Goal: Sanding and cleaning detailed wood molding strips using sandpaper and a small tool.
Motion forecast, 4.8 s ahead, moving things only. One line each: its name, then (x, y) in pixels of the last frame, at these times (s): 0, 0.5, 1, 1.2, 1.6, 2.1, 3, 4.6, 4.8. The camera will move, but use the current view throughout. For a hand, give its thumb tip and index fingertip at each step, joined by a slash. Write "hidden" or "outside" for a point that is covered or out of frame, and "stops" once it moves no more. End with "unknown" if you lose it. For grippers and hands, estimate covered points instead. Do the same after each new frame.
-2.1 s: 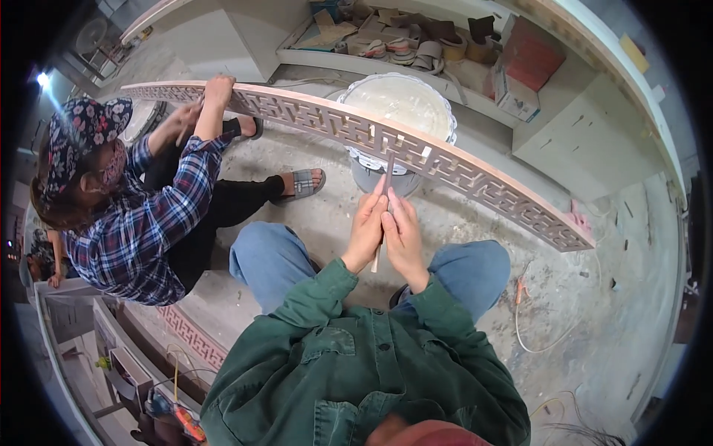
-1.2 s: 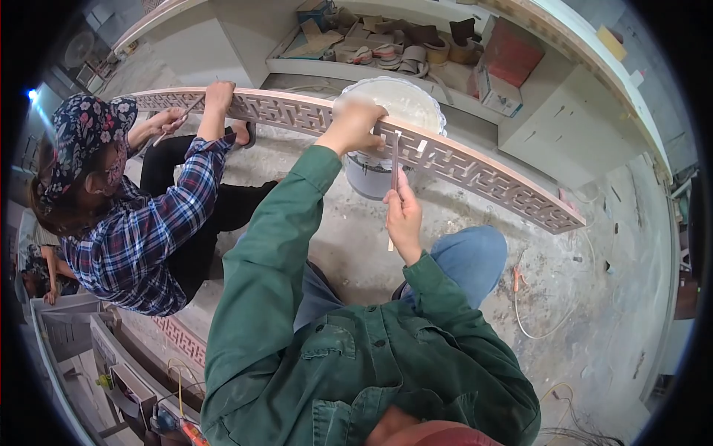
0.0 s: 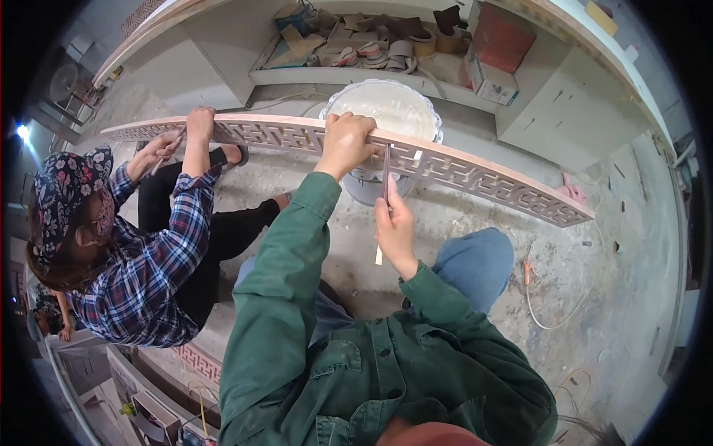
thin sandpaper-wrapped sanding stick: (384, 201) (393, 174) (393, 178) (391, 183) (392, 175) (391, 166) (381, 197) (391, 235) (392, 237)
left hand: (375, 146)/(371, 134) (379, 148)/(372, 134) (378, 150)/(372, 135) (379, 149)/(370, 134) (376, 147)/(370, 133) (380, 149)/(372, 133) (374, 149)/(368, 135) (371, 190)/(373, 181) (367, 188)/(373, 184)
right hand: (381, 191)/(393, 163) (390, 173)/(385, 170) (391, 177)/(383, 171) (390, 180)/(380, 175) (387, 174)/(377, 169) (387, 162)/(379, 158) (377, 184)/(371, 180) (401, 249)/(392, 238) (400, 256)/(390, 230)

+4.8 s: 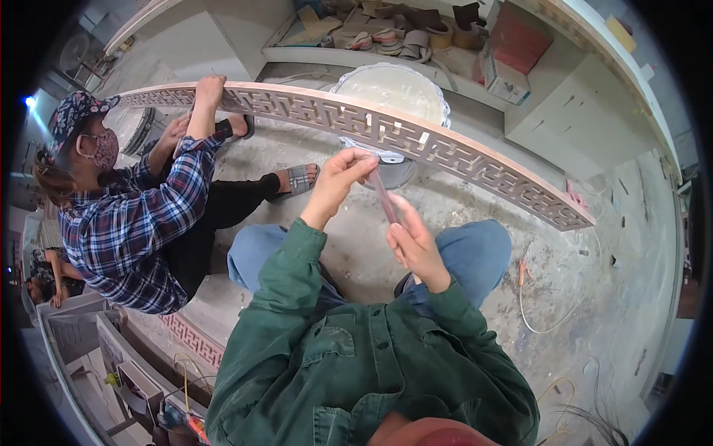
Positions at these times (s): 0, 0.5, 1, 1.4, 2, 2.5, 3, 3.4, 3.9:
thin sandpaper-wrapped sanding stick: (389, 210) (423, 174) (427, 165) (427, 158) (421, 168) (420, 157) (400, 134) (408, 152) (382, 170)
left hand: (368, 158)/(374, 156) (383, 135)/(380, 109) (381, 127)/(373, 107) (381, 125)/(374, 106) (382, 125)/(373, 104) (382, 122)/(375, 103) (376, 118)/(374, 102) (361, 115)/(364, 102) (355, 121)/(356, 101)
right hand: (395, 228)/(388, 203) (427, 197)/(422, 163) (428, 172)/(418, 137) (425, 167)/(419, 128) (423, 185)/(419, 138) (419, 170)/(418, 130) (400, 152)/(399, 114) (408, 160)/(404, 129) (376, 170)/(381, 145)

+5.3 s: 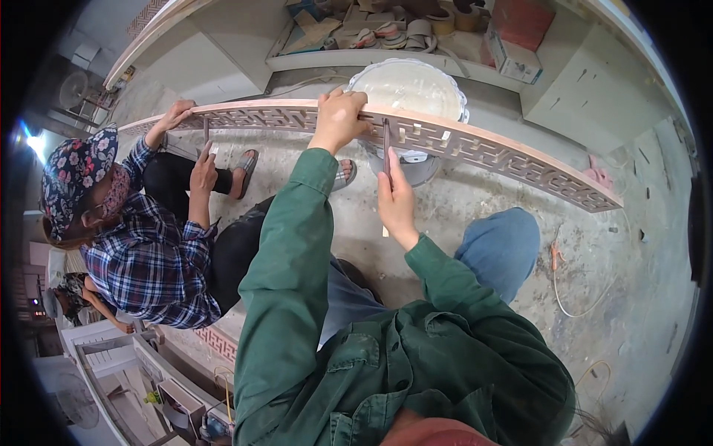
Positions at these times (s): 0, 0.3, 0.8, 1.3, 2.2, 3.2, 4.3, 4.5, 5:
thin sandpaper-wrapped sanding stick: (387, 175) (386, 172) (383, 171) (387, 171) (397, 172) (401, 182) (393, 187) (385, 161) (388, 190)
right hand: (382, 172)/(392, 146) (380, 168)/(391, 142) (378, 171)/(389, 143) (381, 168)/(394, 140) (391, 169)/(396, 144) (394, 175)/(396, 149) (390, 185)/(396, 159) (380, 162)/(386, 140) (383, 189)/(390, 164)

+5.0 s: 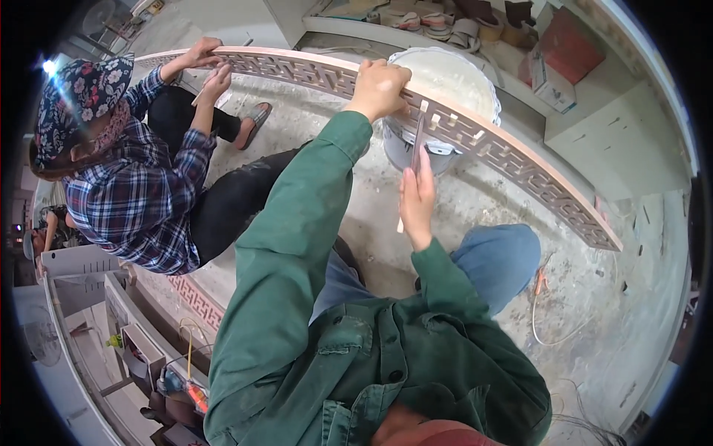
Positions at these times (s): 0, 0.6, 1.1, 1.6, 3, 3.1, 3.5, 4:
thin sandpaper-wrapped sanding stick: (413, 167) (420, 206) (420, 185) (408, 180) (401, 153) (407, 150) (405, 144) (401, 139)
left hand: (404, 105)/(402, 87) (404, 102)/(408, 80) (425, 183)/(426, 172) (412, 173)/(422, 163) (406, 155)/(405, 139) (411, 151)/(409, 136) (412, 145)/(412, 130) (408, 139)/(405, 130)
right hand: (410, 164)/(421, 143) (415, 206)/(412, 192) (417, 197)/(423, 176) (401, 197)/(411, 171) (461, 131)/(474, 117) stops

